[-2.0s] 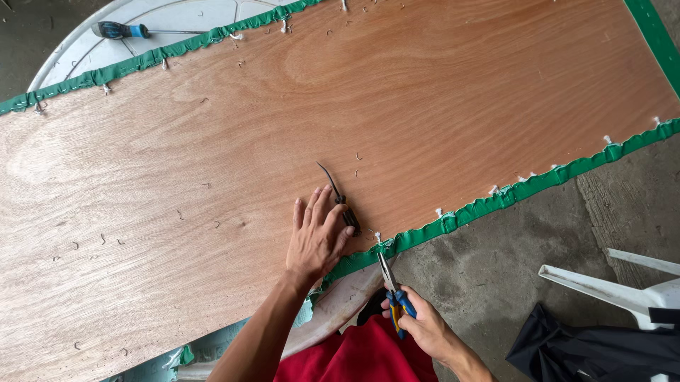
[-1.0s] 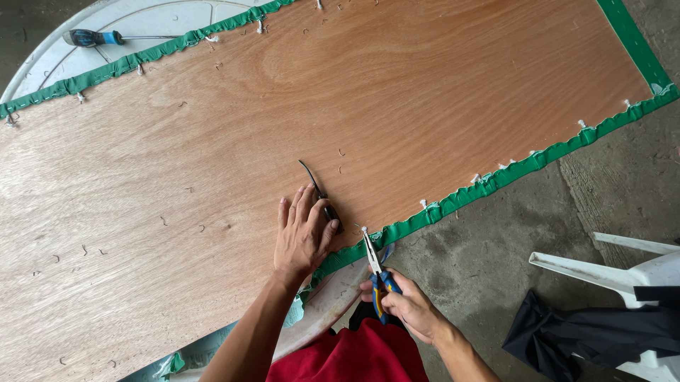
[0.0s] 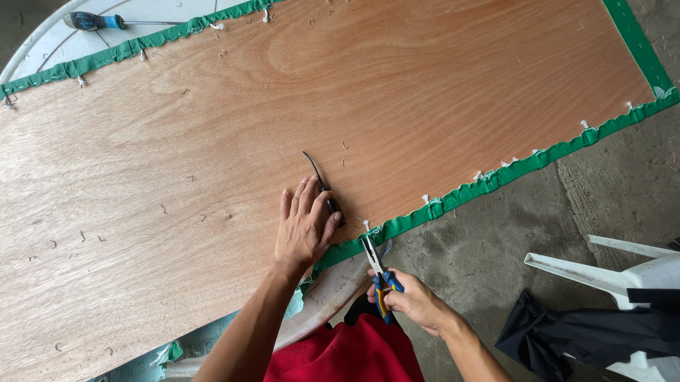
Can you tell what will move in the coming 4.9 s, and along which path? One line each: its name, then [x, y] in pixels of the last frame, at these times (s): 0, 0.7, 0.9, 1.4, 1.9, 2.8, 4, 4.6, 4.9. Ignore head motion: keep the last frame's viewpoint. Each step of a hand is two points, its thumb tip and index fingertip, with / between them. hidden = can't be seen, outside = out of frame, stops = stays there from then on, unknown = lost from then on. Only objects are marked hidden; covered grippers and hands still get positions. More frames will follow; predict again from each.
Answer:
blue and yellow needle-nose pliers: [380, 274] [365, 295] [361, 286] [361, 288] [351, 279] [396, 280] [413, 270] [408, 259] [416, 253]
left hand: [338, 214]/[328, 193] [337, 215]/[327, 193] [337, 214]/[327, 192] [330, 212]/[330, 189] [327, 210]/[329, 188] [372, 263]/[361, 260] [378, 285]/[384, 250] [382, 283]/[382, 251] [378, 284]/[379, 242]
right hand: [388, 300]/[372, 276] [359, 312]/[354, 291] [358, 306]/[349, 285] [356, 298]/[362, 276] [343, 290]/[335, 283] [396, 298]/[384, 280] [418, 290]/[398, 268] [405, 269]/[401, 251] [424, 273]/[400, 253]

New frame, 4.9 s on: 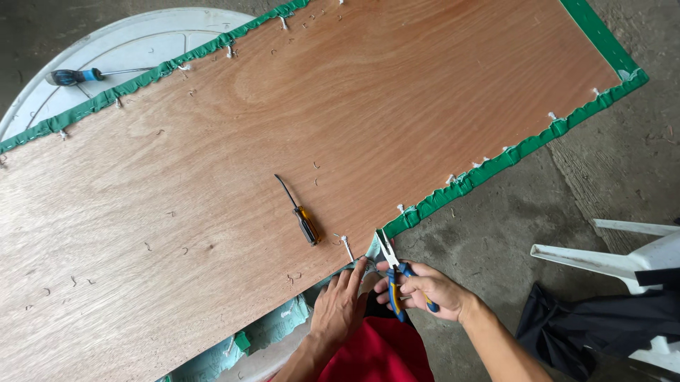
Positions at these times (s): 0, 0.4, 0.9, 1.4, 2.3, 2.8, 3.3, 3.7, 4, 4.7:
blue and yellow needle-nose pliers: [395, 266] [392, 264] [406, 260] [408, 250] [402, 266] [419, 258] [409, 262] [417, 298] [423, 231] [384, 158]
left hand: [362, 300]/[360, 258] [365, 299]/[362, 258] [363, 293]/[363, 261] [360, 283]/[363, 266] [360, 284]/[361, 266] [361, 284]/[361, 266] [367, 297]/[364, 263] [373, 294]/[372, 263] [375, 293]/[373, 272] [392, 257]/[383, 255]
right hand: [403, 286]/[381, 267] [386, 281]/[383, 273] [407, 276]/[389, 256] [402, 267]/[393, 254] [397, 274]/[399, 267] [424, 272]/[399, 262] [399, 263]/[404, 258] [412, 308]/[402, 289] [412, 255]/[413, 224] [381, 212]/[392, 204]

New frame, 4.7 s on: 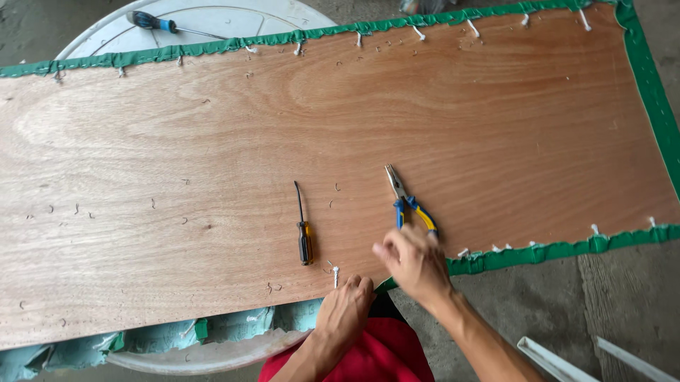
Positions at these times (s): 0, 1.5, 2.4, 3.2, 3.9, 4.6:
bent screwdriver with black and amber handle: [303, 224] [329, 236] [347, 301] [334, 304] [341, 296] [328, 285]
left hand: [373, 296]/[365, 291] [308, 321]/[306, 317] [333, 288]/[319, 243] [331, 286]/[315, 241] [328, 285]/[313, 241] [323, 283]/[314, 242]
right hand: [377, 251]/[390, 247] [325, 236]/[327, 209] [342, 317]/[346, 293] [333, 312]/[337, 287] [338, 312]/[342, 288] [328, 296]/[330, 272]

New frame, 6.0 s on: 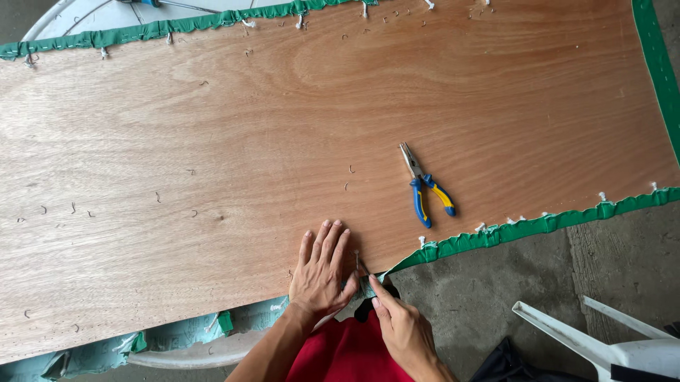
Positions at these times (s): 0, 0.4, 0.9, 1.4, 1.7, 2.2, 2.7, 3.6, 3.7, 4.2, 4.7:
blue and yellow needle-nose pliers: [420, 177] [420, 177] [420, 177] [420, 177] [420, 177] [420, 177] [420, 177] [420, 177] [425, 178] [420, 214] [401, 308]
bent screwdriver with black and amber handle: [373, 281] [366, 282] [376, 277] [379, 279] [375, 277] [375, 280] [372, 281] [366, 233] [366, 233] [366, 233] [361, 236]
left hand: [354, 273]/[343, 230] [356, 272]/[342, 230] [354, 272]/[344, 229] [367, 272]/[345, 230] [359, 269]/[345, 229] [354, 265]/[345, 229] [353, 268]/[344, 230] [374, 295]/[361, 279] [375, 294]/[363, 277] [374, 299]/[375, 286] [348, 232]/[366, 221]
right hand: [375, 301]/[372, 274] [370, 293]/[367, 267] [378, 296]/[374, 267] [377, 299]/[374, 270] [384, 299]/[376, 266] [376, 297]/[374, 269] [371, 292]/[369, 260] [399, 222]/[406, 197] [407, 217]/[429, 186] [430, 228]/[415, 218] [420, 333]/[393, 314]

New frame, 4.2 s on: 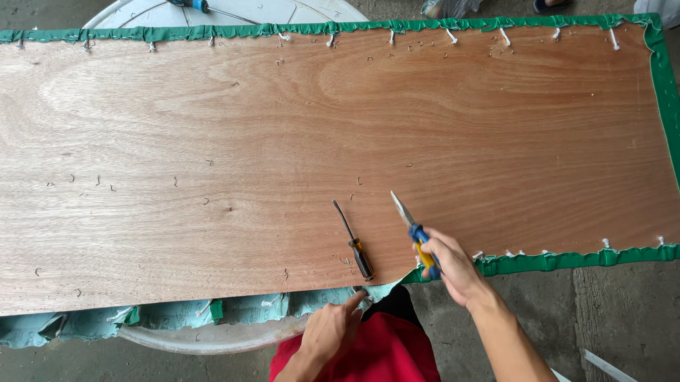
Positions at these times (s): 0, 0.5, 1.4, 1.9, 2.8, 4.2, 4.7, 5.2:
blue and yellow needle-nose pliers: [415, 230] [383, 319] [355, 315] [362, 293] [462, 225] [474, 229] [491, 221] [397, 203]
bent screwdriver with black and amber handle: [354, 242] [354, 241] [278, 212] [279, 210] [322, 279] [468, 308] [518, 324] [543, 312]
left hand: [359, 308]/[362, 295] [344, 238]/[363, 230] [292, 239]/[284, 209] [292, 236]/[285, 206] [351, 287]/[342, 269] [442, 294]/[441, 279] [504, 254]/[482, 218] [418, 227]/[409, 213]
right hand: [423, 244]/[411, 234] [398, 347]/[376, 326] [349, 340]/[347, 326] [360, 312]/[347, 298] [452, 241]/[471, 210] [477, 333]/[453, 327] [514, 331]/[489, 332] [533, 315]/[528, 292]

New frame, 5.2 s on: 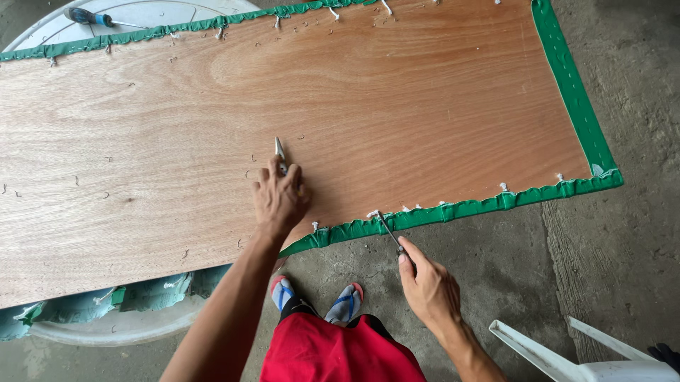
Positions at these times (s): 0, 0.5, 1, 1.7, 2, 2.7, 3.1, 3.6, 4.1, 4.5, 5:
blue and yellow needle-nose pliers: [283, 168] [265, 170] stops
bent screwdriver with black and amber handle: [401, 248] [387, 232] [394, 228] [397, 240] [397, 241] [393, 235] [377, 239] [361, 237] [347, 239] [345, 246] [333, 257]
left hand: [302, 188]/[295, 176] [303, 205]/[308, 177] [308, 202]/[311, 175] [313, 233]/[321, 232] [316, 225]/[322, 227] [314, 225]/[317, 226] [305, 223]/[316, 221] [305, 222]/[310, 226] [295, 216]/[305, 218] [293, 220]/[302, 220] [297, 221]/[304, 224]
right hand: [402, 256]/[405, 237] [388, 244]/[385, 226] [397, 244]/[391, 220] [405, 253]/[393, 232] [399, 256]/[391, 232] [396, 254]/[388, 229] [385, 257]/[376, 235] [365, 250]/[362, 234] [344, 261]/[346, 234] [342, 262]/[345, 236] [331, 275]/[333, 252]

